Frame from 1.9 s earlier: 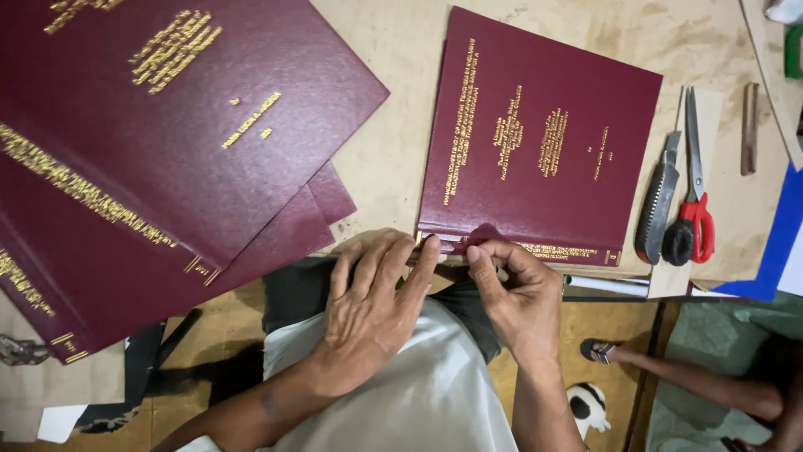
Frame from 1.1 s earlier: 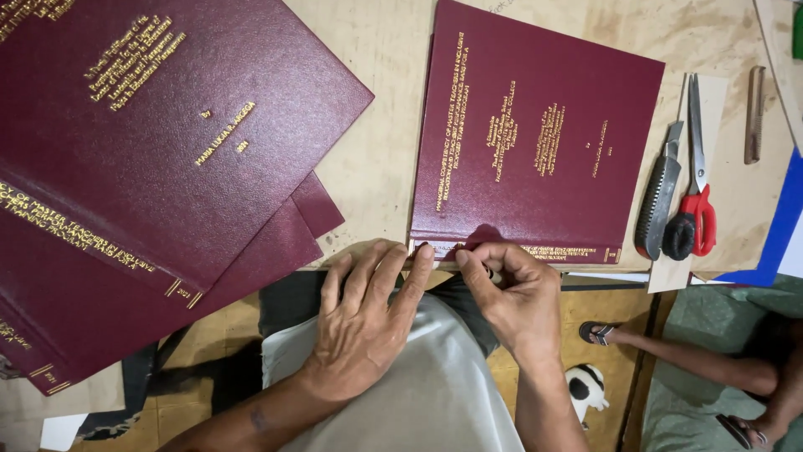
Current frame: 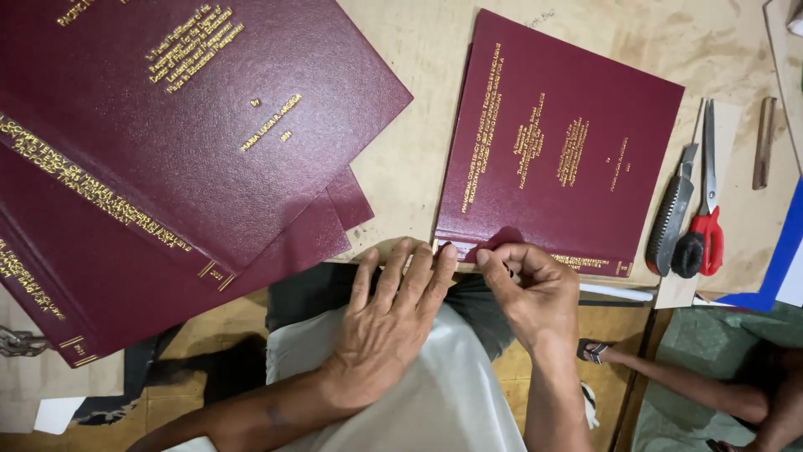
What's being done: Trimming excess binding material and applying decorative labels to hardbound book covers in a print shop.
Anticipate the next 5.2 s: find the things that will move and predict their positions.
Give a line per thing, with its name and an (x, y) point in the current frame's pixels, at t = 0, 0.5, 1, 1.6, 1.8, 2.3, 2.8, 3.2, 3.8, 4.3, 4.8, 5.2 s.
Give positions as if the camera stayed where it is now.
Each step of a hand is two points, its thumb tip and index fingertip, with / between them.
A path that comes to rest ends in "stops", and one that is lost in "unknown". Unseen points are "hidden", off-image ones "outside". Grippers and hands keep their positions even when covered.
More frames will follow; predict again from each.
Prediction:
scissors with red and black handles: (705, 216) (705, 216) (705, 216) (705, 216) (705, 216) (705, 216) (705, 216) (705, 216) (705, 216) (705, 216) (705, 216) (748, 259)
small maroon binding strip: (464, 252) (465, 254) (465, 252) (466, 253) (465, 252) (466, 253) (466, 253) (467, 252) (473, 255) (527, 280) (567, 313) (557, 308)
left hand: (434, 288)/(451, 250) (435, 289)/(451, 250) (431, 291)/(450, 252) (432, 291)/(450, 249) (436, 288)/(451, 250) (440, 287)/(450, 250) (439, 289)/(450, 249) (438, 285)/(451, 249) (468, 286)/(469, 247) (497, 297)/(500, 305) (535, 314)/(561, 302) (524, 307)/(557, 304)
right hand: (483, 252)/(484, 261) (483, 257)/(484, 262) (484, 255)/(485, 260) (484, 255)/(485, 260) (482, 259)/(486, 264) (483, 256)/(484, 264) (480, 251)/(483, 262) (483, 250)/(484, 260) (495, 263)/(488, 273) (524, 299)/(519, 292) (705, 251)/(713, 238) (738, 287)/(749, 268)

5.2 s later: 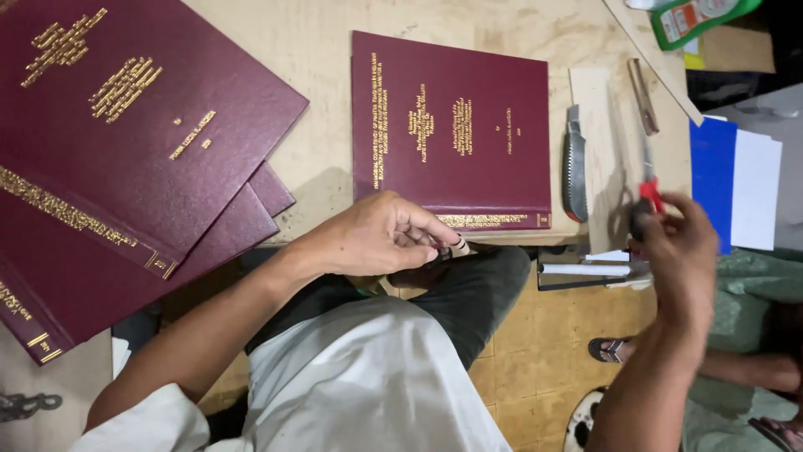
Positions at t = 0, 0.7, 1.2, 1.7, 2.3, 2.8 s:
scissors with red and black handles: (649, 191) (490, 347) (479, 338) (478, 337) (477, 346) (470, 340)
right hand: (644, 215)/(651, 198) (514, 388)/(480, 372) (498, 379)/(475, 364) (490, 378)/(476, 367) (501, 378)/(473, 366) (488, 372)/(470, 358)

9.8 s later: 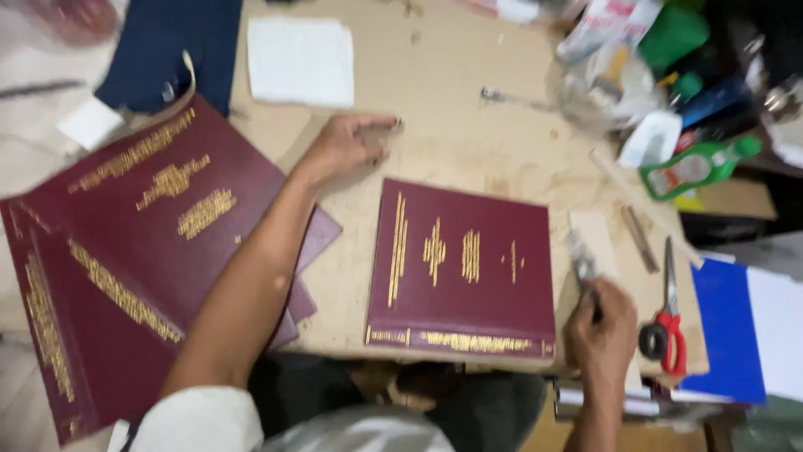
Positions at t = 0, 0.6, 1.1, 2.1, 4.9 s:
black and grey utility knife: (586, 276) (596, 265) (594, 263) (599, 263) (600, 276)
left hand: (387, 152)/(395, 121) (390, 151)/(382, 151) (388, 152)/(368, 156) (391, 154)/(399, 117) (438, 143)/(449, 113)
right hand: (591, 300)/(583, 283) (601, 291)/(597, 267) (603, 290)/(595, 267) (600, 286)/(599, 266) (533, 299)/(530, 297)

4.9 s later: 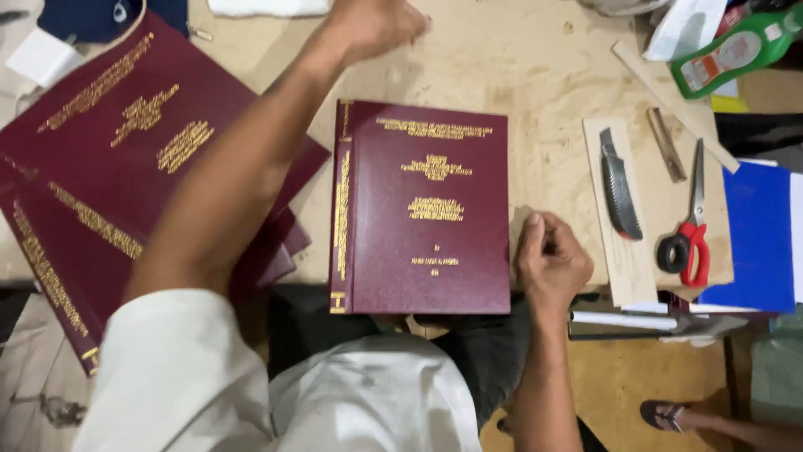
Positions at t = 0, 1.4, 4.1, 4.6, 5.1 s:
small maroon binding strip: hidden (442, 268) (444, 17) stops
small curled binding strip: hidden hidden hidden (421, 24) (457, 245)
left hand: (425, 44)/(436, 2) (428, 324)/(440, 291) unknown
right hand: (539, 215)/(536, 214) (465, 273)/(463, 271) (537, 227)/(538, 201) (535, 225)/(542, 204) (460, 264)/(476, 212)

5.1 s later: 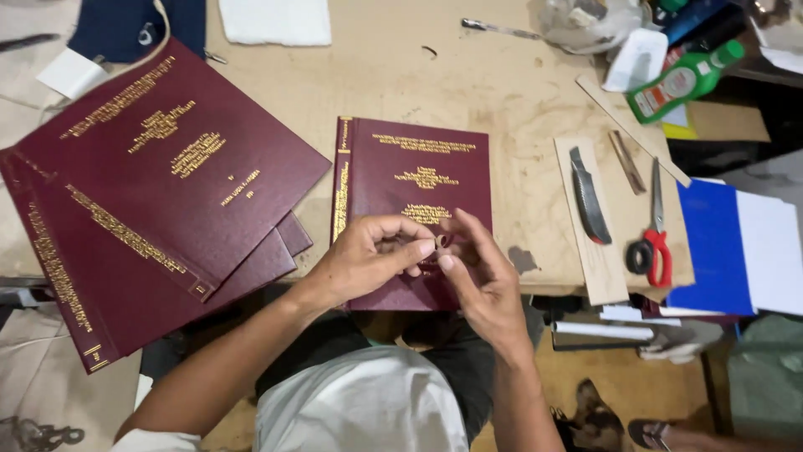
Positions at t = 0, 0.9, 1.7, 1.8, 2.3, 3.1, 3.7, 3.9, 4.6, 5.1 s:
small curled binding strip: (442, 241) (430, 284) (424, 280) (422, 279) hidden hidden (402, 295) (413, 306) (424, 263) (423, 266)
left hand: (428, 249)/(437, 240) (416, 278)/(423, 276) (409, 291)/(415, 273) (405, 289)/(411, 273) (392, 280)/(407, 276) (375, 282)/(385, 274) (391, 295)/(395, 286) (398, 299)/(401, 295) (411, 282)/(423, 272) (425, 311)/(412, 268)
right hand: (445, 259)/(458, 212) (446, 286)/(441, 284) (431, 283)/(429, 282) (428, 282)/(425, 277) (429, 283)/(420, 267) (410, 293)/(413, 260) (409, 304)/(404, 297) (423, 309)/(421, 306) (433, 269)/(432, 270) (434, 266)/(434, 269)

